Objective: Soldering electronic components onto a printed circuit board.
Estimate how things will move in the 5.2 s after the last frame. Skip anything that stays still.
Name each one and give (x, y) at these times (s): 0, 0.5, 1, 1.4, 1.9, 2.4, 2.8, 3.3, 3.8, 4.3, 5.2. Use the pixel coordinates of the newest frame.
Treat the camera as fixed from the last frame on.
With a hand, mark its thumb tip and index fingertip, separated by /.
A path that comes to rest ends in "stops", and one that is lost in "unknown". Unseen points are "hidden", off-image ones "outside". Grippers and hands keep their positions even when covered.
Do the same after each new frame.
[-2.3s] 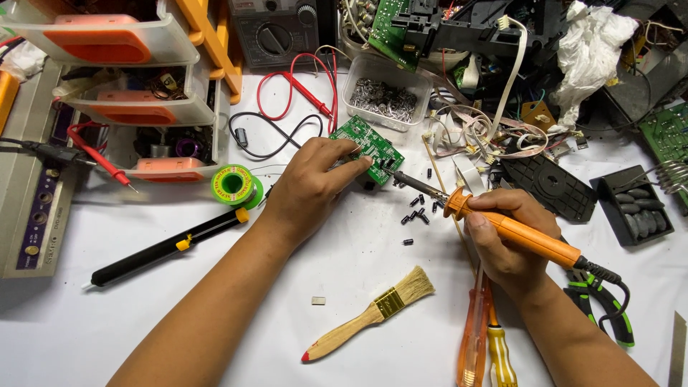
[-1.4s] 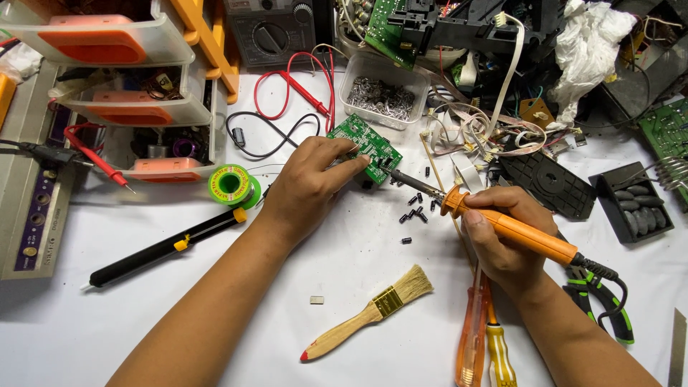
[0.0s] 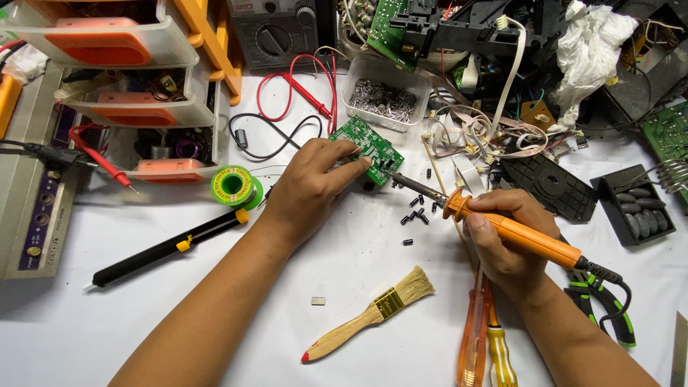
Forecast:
orange soldering iron: (487, 219) (486, 219) (486, 220) (488, 219) (485, 220) (491, 222) (533, 229) outside outside outside outside
left hand: (353, 167)/(366, 162) (353, 167)/(366, 162) (354, 167)/(365, 163) (353, 167)/(364, 165) (353, 166)/(364, 163) (352, 166)/(365, 163) (351, 169)/(366, 160) (363, 186)/(368, 173) (328, 167)/(330, 154) (316, 166)/(321, 148) (303, 155)/(326, 141)
right hand: (481, 214)/(479, 204) (483, 214)/(478, 203) (483, 214)/(477, 204) (483, 214)/(481, 204) (483, 213)/(478, 203) (482, 213)/(479, 209) (522, 225)/(525, 217) outside outside outside outside

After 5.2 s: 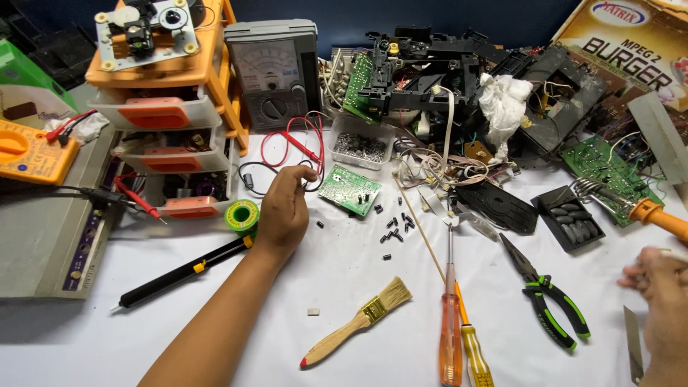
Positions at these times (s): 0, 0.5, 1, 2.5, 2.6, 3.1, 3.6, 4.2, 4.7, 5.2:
small green circuit board: (349, 190) (349, 190) (357, 188) (372, 236) (372, 237) (374, 239) (370, 239) (359, 239) stops
left hand: (296, 188)/(313, 177) (288, 185)/(296, 148) (311, 183)/(307, 146) (372, 263)/(388, 246) (371, 263)/(389, 244) (375, 264)/(380, 236) (377, 262)/(371, 225) (355, 232)/(351, 234) (355, 220)/(352, 232) (345, 214)/(351, 227)
right hand: (648, 251)/(640, 256) (381, 229)/(384, 194) (373, 215)/(375, 174) (386, 265)/(397, 216) (388, 268)/(398, 217) (387, 267)/(398, 211) (387, 266)/(396, 211) (395, 244)/(396, 219) (394, 243)/(389, 221) (391, 247)/(386, 218)

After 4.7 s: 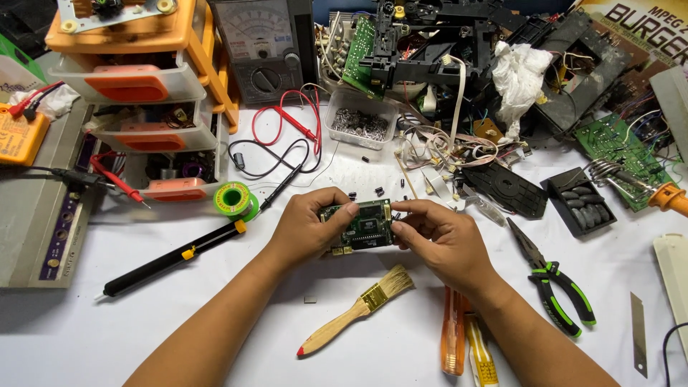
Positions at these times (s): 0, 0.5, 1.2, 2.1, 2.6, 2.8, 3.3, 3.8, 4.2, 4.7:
small green circuit board: (358, 226) (358, 222) (360, 219) (365, 209) (364, 204) (363, 203) (365, 195) stops
left hand: (356, 204)/(353, 216) (346, 197)/(352, 210) (340, 204)/(356, 208) (342, 191)/(359, 198) (345, 190)/(357, 202) (343, 190)/(354, 200) (340, 186)/(352, 193) (338, 185)/(349, 192) (343, 187)/(354, 195) (344, 188)/(353, 194)
right hand: (399, 229)/(393, 205) (396, 233)/(390, 201) (398, 228)/(394, 196) (402, 221)/(399, 192) (404, 220)/(401, 194) (405, 220)/(401, 194) (408, 215)/(403, 196) stops

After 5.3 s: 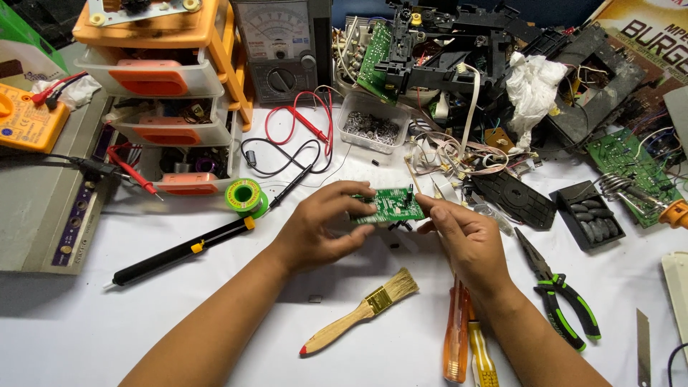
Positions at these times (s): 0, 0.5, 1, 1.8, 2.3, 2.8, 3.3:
small green circuit board: (387, 205) (391, 210) (392, 209) (382, 212) (380, 212) (378, 207) (372, 209)
left hand: (373, 230)/(372, 213) (373, 237)/(381, 228) (374, 237)/(377, 220) (366, 216)/(369, 208) (362, 207)/(367, 206) (354, 231)/(377, 188) (358, 233)/(375, 177)
right hand: (435, 210)/(418, 197) (433, 217)/(435, 191) (430, 217)/(434, 191) (418, 220)/(416, 203) (420, 219)/(414, 204) (406, 225)/(405, 204) (409, 229)/(402, 208)

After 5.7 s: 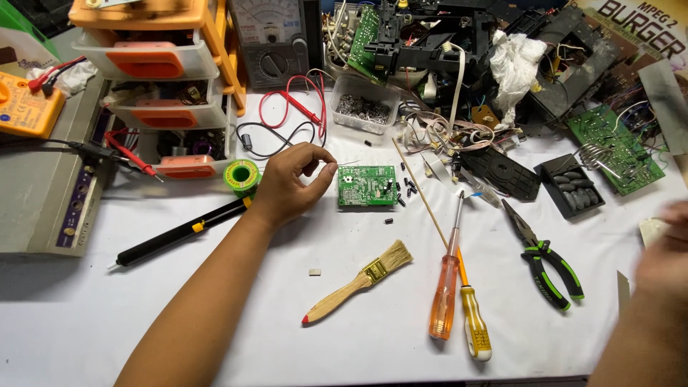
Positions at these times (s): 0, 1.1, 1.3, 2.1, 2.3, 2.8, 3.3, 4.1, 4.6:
orange soldering iron: hidden (468, 219) (461, 219) (452, 217) (451, 217) (449, 218) (448, 219) stops
thin solder wire strand: (343, 163) (349, 178) (353, 180) stops
left hand: (334, 166)/(332, 168) (340, 189)/(338, 190) stops
right hand: outside/(681, 214) (458, 215)/(462, 211) (448, 215)/(453, 214) (442, 214)/(442, 208) (442, 214)/(441, 207) (440, 213)/(441, 208) (439, 214)/(440, 208) (434, 218)/(436, 214) (434, 218)/(437, 215)

